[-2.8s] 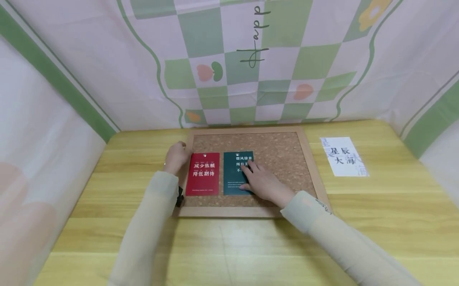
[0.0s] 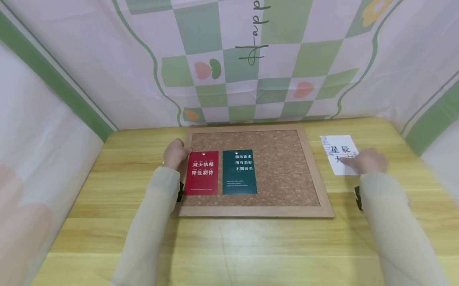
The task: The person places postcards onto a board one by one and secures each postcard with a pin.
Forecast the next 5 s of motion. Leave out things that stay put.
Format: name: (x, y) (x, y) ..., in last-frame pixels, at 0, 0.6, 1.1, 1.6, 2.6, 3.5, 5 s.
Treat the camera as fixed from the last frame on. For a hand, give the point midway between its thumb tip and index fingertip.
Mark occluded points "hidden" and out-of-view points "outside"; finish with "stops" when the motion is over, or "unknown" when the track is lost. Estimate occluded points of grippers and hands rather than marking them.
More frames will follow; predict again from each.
white postcard with black Chinese characters: (343, 155) (341, 157) hidden hidden (296, 152) (279, 169) (277, 170)

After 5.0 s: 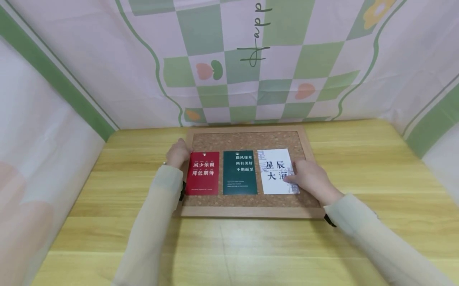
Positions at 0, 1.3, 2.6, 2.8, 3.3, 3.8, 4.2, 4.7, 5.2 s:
left hand: (197, 146) (190, 143) (175, 163) (176, 162) (175, 161) (175, 161) (174, 160) (176, 160) (179, 159)
right hand: (296, 174) (287, 179) stops

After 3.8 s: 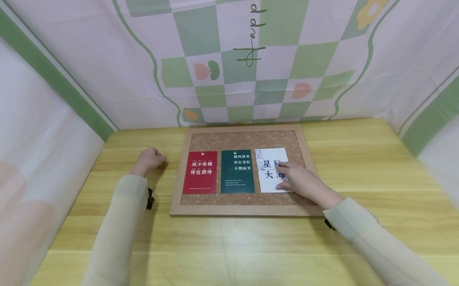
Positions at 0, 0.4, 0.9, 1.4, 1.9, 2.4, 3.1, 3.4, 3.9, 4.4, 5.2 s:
small metal pin: hidden (165, 161) (167, 160) (167, 158) (168, 155) (167, 154) (177, 155) stops
left hand: (174, 161) (172, 160) (175, 159) (177, 158) (178, 155) (178, 154) (178, 151) (181, 151) (187, 157) stops

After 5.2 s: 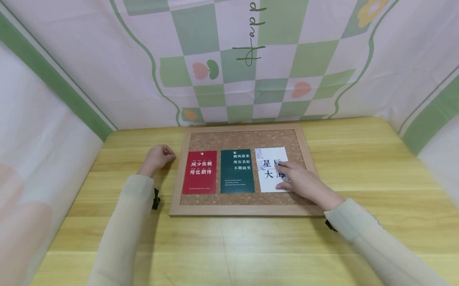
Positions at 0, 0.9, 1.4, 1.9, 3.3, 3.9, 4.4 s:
small metal pin: (174, 155) (174, 152) (174, 151) (179, 150) (215, 150) (231, 148) (245, 147)
left hand: (184, 156) (183, 152) (184, 152) (189, 151) (226, 149) (240, 148) (254, 146)

